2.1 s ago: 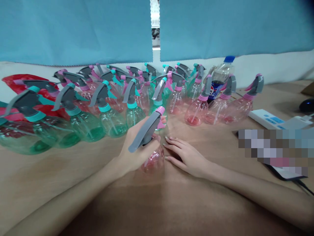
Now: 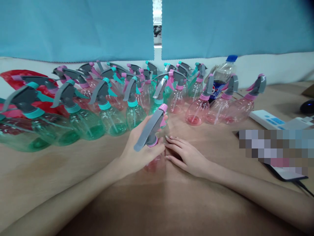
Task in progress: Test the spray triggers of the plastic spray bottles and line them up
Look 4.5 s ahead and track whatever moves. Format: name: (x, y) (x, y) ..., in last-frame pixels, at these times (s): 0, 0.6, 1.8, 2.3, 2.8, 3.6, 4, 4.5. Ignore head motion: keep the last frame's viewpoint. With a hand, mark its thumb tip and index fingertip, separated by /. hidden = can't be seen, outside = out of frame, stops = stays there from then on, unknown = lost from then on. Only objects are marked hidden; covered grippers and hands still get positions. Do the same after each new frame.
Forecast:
pink spray bottle with grey trigger head: (153, 143) (153, 143) (154, 143) (154, 145) (158, 147) (164, 151) (185, 136) (185, 114)
left hand: (159, 139)/(166, 118) (161, 139)/(165, 119) (159, 142)/(166, 121) (157, 144)/(162, 132) unknown
right hand: (168, 158)/(163, 146) (167, 158)/(163, 146) (167, 159)/(163, 146) (168, 158)/(164, 145) (167, 158)/(163, 145) (178, 159)/(169, 150) (186, 164)/(183, 134) (182, 128)/(184, 114)

